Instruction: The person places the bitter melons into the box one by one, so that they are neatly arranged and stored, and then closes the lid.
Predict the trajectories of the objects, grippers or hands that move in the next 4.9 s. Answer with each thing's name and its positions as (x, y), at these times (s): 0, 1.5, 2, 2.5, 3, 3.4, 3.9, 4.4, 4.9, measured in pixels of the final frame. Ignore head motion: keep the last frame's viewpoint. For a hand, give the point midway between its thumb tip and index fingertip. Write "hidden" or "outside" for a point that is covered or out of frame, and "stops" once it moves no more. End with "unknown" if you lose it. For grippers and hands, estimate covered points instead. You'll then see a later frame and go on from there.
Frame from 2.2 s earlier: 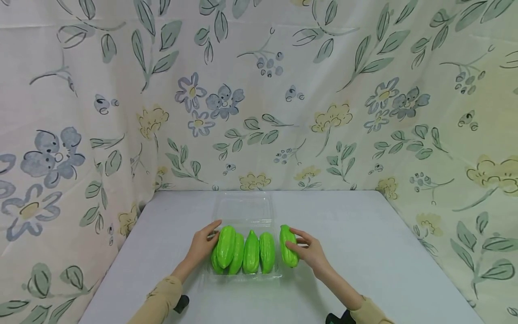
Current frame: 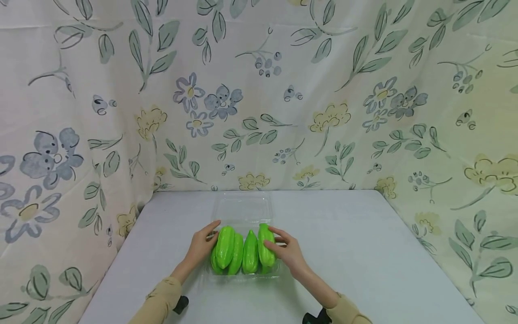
right hand: (266, 236) (259, 239) (256, 240) (254, 241) (255, 240) (257, 240) stops

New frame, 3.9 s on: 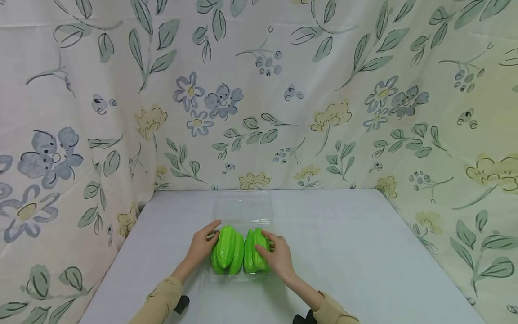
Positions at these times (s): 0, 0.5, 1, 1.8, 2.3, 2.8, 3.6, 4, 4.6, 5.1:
clear plastic clamshell box: (243, 238) (243, 238) (243, 238) (243, 238) (243, 238) (243, 238) (251, 242) (252, 253) stops
left hand: (218, 229) (219, 228) (218, 226) (201, 216) (205, 217) (210, 215) (216, 223) (216, 233) (210, 258) (213, 286)
right hand: (258, 240) (258, 240) (260, 240) (282, 218) (280, 216) (276, 216) (289, 219) (288, 227) (287, 230) (289, 233)

